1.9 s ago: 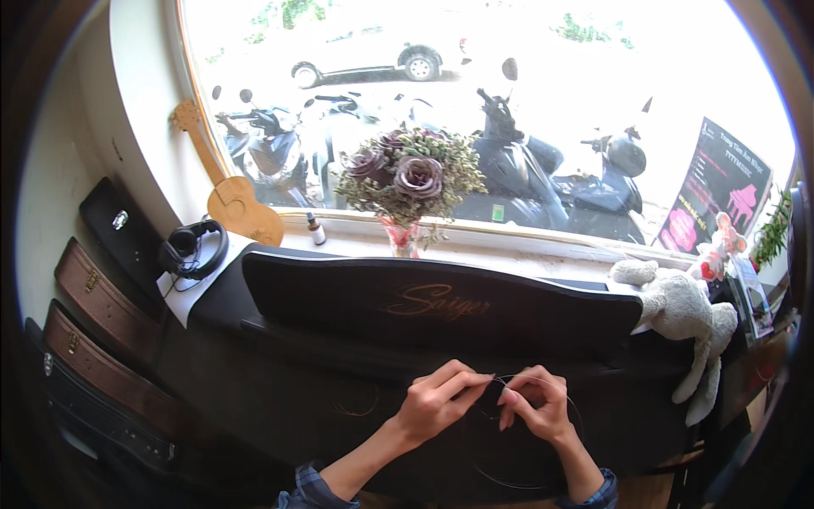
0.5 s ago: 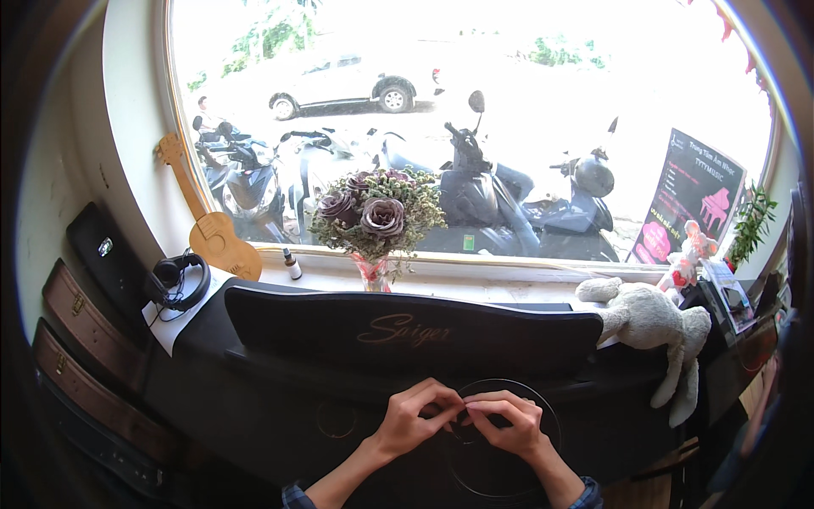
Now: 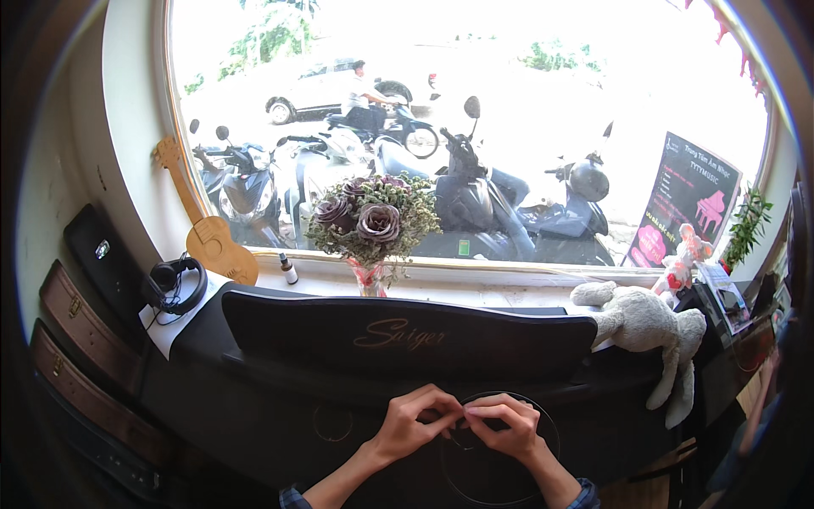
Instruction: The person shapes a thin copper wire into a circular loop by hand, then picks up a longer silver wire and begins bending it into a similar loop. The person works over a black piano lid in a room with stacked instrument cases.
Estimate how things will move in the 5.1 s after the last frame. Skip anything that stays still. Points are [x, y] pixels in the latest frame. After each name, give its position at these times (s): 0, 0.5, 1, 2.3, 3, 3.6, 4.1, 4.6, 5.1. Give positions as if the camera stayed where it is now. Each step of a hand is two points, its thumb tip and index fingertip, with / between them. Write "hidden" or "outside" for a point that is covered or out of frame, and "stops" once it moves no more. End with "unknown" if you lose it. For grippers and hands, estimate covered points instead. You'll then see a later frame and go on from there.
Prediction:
thin silver wire: [473, 417] [475, 415] [472, 415] [488, 415] [471, 384] [482, 378] [482, 388] [466, 394] [463, 395]
left hand: [456, 413]/[458, 407] [459, 417]/[457, 409] [458, 417]/[456, 407] [461, 427]/[459, 422] [451, 402]/[446, 396] [424, 422]/[441, 406] [424, 395]/[423, 379] [451, 407]/[445, 401] [444, 395]/[446, 399]
right hand: [468, 414]/[472, 410] [472, 408]/[479, 405] [468, 411]/[470, 403] [476, 406]/[503, 384] [495, 392]/[521, 361] [516, 380]/[536, 367] [511, 385]/[532, 372] [486, 397]/[493, 385] [482, 398]/[481, 391]

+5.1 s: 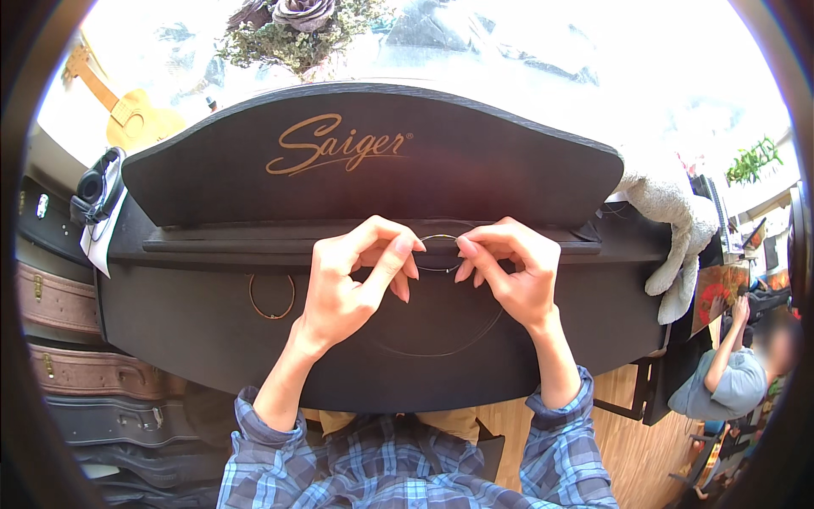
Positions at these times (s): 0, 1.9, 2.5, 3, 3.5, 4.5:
thin silver wire: [439, 242] [437, 279] [444, 274] [441, 275] [459, 264] [458, 267]
left hand: [410, 242]/[414, 247] [429, 271]/[415, 264] [432, 274]/[420, 267] [434, 273]/[421, 261] [434, 270]/[445, 262] [433, 294]/[453, 277]
right hand: [465, 246]/[464, 235] [457, 278]/[433, 258] [454, 273]/[445, 259] [457, 272]/[441, 253] [482, 249]/[455, 227] [476, 265]/[469, 267]

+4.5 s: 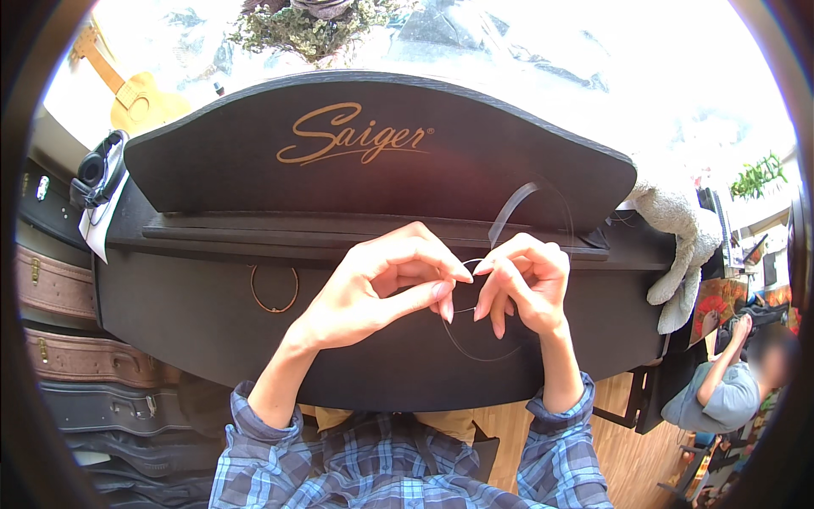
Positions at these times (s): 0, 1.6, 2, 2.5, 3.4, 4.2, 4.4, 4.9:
thin silver wire: [471, 267] [481, 250] [469, 248] [473, 235] [485, 225] [492, 241] [488, 264] [437, 384]
left hand: [444, 294]/[466, 278] [419, 309]/[428, 267] [364, 251]/[372, 259] [268, 196]/[258, 185] [258, 186]/[236, 214] [389, 288]/[374, 260] [386, 265]/[355, 258] [361, 421]/[347, 435]
right hand: [487, 266]/[480, 268] [516, 240]/[511, 234] [499, 236]/[495, 231] [503, 232]/[502, 222] [519, 216]/[520, 208] [533, 220]/[534, 210] [546, 221]/[544, 215] [482, 286]/[492, 285]

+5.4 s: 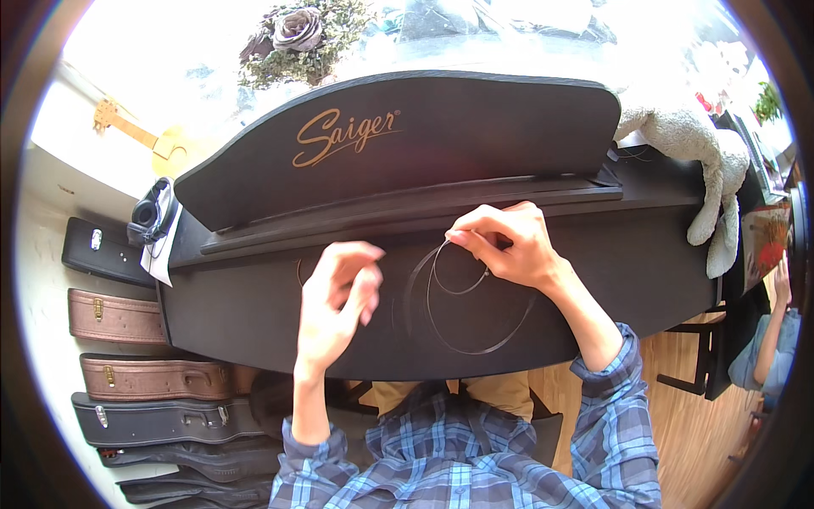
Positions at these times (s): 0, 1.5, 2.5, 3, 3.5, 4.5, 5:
thin silver wire: [439, 282] [453, 247] [462, 234] [461, 242] [468, 239] [451, 218] [482, 196]
left hand: [384, 282]/[383, 260] [428, 239]/[454, 233] [453, 246]/[436, 238] [441, 235]/[426, 237] [447, 261]/[451, 255] [388, 228]/[404, 227] [332, 210]/[348, 226]
right hand: [454, 238]/[456, 231] [480, 212]/[483, 203] [473, 225]/[477, 215] [476, 227]/[480, 234] [485, 215]/[487, 220] [493, 204]/[486, 204] [523, 176]/[517, 178]

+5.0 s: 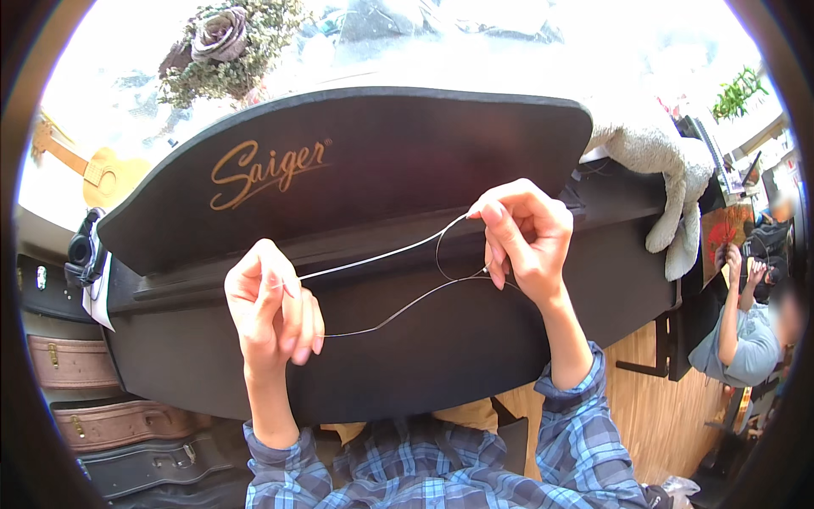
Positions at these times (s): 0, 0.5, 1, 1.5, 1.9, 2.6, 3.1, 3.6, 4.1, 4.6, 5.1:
thin silver wire: [436, 239] [435, 245] [443, 213] [429, 257] [416, 261] [424, 260] [427, 259] [415, 254] [426, 256] [433, 222] [419, 241]
left hand: [261, 269]/[282, 281] [182, 264]/[160, 310] [277, 256]/[254, 262] [370, 277]/[398, 270] [412, 332]/[403, 264] [395, 318]/[406, 292] [410, 280]/[392, 265] [409, 266]/[374, 248] [401, 260]/[369, 244] [404, 272]/[395, 204] [405, 262]/[393, 234]
right hand: [483, 209]/[475, 211] [491, 202]/[490, 200] [506, 189]/[498, 189] [482, 210]/[474, 213] [472, 216]/[466, 217] [461, 235]/[457, 242] [460, 276]/[459, 282] [451, 291]/[426, 289] [435, 276]/[427, 275] [489, 219]/[467, 235] [504, 216]/[475, 250]

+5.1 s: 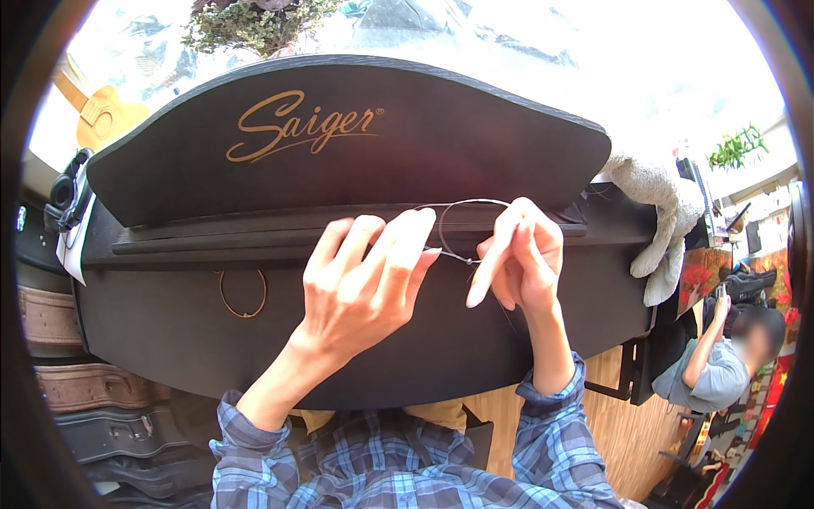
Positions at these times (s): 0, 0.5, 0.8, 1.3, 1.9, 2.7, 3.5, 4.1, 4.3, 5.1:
thin silver wire: [445, 229] [449, 221] [466, 210] [453, 214] [446, 234] [442, 249] [449, 244] [434, 224] [438, 217] [438, 228]
left hand: [423, 248]/[425, 217] [378, 225]/[364, 212] [375, 227]/[374, 264] [286, 198]/[296, 223] [352, 223]/[344, 215] [426, 280]/[447, 239] [417, 274]/[424, 255] [396, 252]/[375, 227] [407, 251]/[379, 229] [406, 283]/[414, 230]
right hand: [529, 218]/[496, 246] [523, 200]/[494, 217] [535, 198]/[505, 212] [515, 205]/[495, 214] [500, 212]/[480, 222] [498, 216]/[477, 222] [474, 246]/[460, 251] [437, 302]/[438, 226] [442, 292]/[443, 235] [451, 266]/[468, 250]

